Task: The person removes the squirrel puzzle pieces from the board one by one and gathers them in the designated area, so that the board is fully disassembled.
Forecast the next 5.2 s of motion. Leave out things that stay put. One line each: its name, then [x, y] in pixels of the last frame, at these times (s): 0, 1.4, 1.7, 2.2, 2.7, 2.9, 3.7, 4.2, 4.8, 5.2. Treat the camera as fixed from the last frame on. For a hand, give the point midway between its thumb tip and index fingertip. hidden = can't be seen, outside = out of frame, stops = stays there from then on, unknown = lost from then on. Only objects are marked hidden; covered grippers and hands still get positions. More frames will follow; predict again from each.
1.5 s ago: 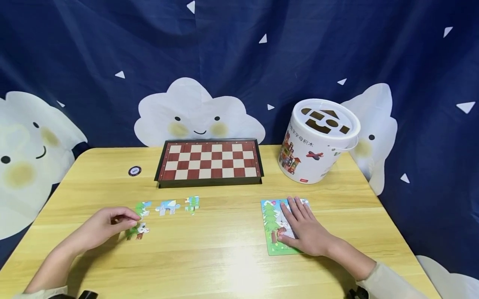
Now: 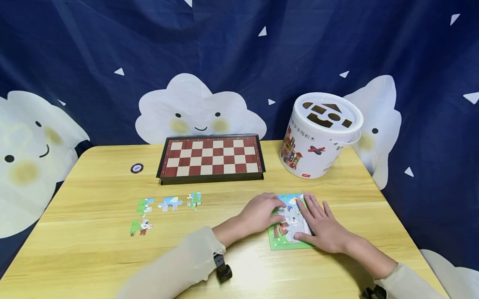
gray squirrel face puzzle piece: [291, 216] [291, 217] [291, 217] [292, 218] [292, 218] [292, 218] [292, 214] [280, 206] [230, 209] [192, 212]
left hand: [284, 214] [287, 216] [287, 215] [288, 215] [288, 214] [288, 214] [286, 211] [273, 201] [224, 206] [184, 209]

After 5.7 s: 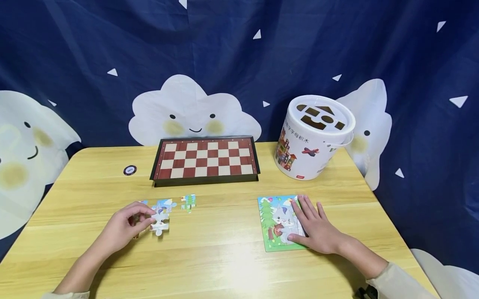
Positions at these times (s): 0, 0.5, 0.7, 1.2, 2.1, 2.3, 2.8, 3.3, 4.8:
left hand: [152, 220] [152, 222] [153, 222] [166, 212] [267, 208] [279, 213] [292, 220] stops

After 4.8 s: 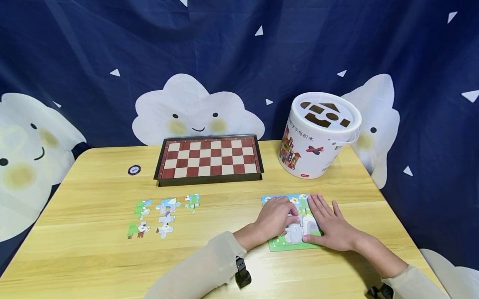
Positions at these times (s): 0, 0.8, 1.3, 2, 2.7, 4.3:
squirrel tail tip puzzle piece: [307, 219] [295, 212] [270, 207] [222, 213] [192, 221] [192, 221]
left hand: [298, 219] [287, 210] [261, 209] [212, 213] [182, 222] [272, 226]

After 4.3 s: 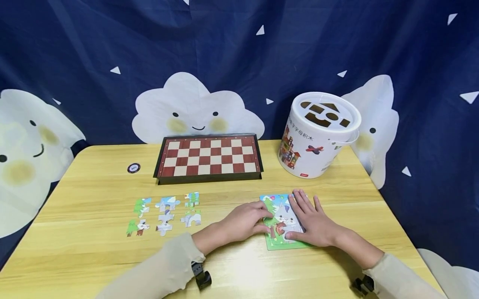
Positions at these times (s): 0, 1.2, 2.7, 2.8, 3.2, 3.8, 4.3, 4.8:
tree trunk corner puzzle piece: [275, 233] [276, 233] [234, 229] [210, 234] [164, 246] [126, 256] stops
left hand: [272, 225] [275, 225] [236, 217] [213, 222] [168, 234] [128, 244] [127, 242] [171, 223]

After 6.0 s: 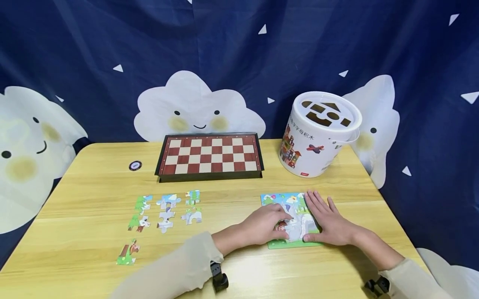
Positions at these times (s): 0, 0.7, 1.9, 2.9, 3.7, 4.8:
gray squirrel body puzzle piece: [294, 233] [294, 233] [294, 232] [242, 229] [172, 241] [161, 248]
left hand: [290, 229] [292, 234] [290, 234] [237, 230] [165, 241] [173, 225]

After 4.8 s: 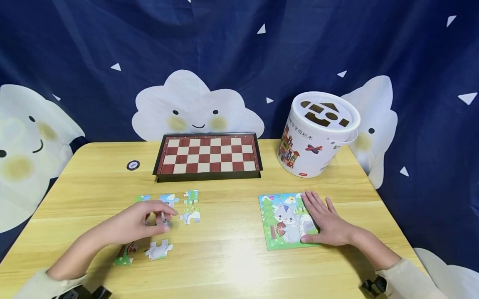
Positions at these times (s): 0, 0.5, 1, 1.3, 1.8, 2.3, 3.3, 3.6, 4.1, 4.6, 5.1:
grass and tail corner puzzle piece: [308, 232] [308, 232] [308, 232] [308, 232] [308, 232] [306, 230] [284, 226] [261, 224] [214, 233] [190, 244] [187, 246]
left hand: [171, 225] [240, 211] [292, 224] [298, 227] [302, 228] [301, 224] [279, 221] [256, 220] [208, 230] [185, 241] [182, 243]

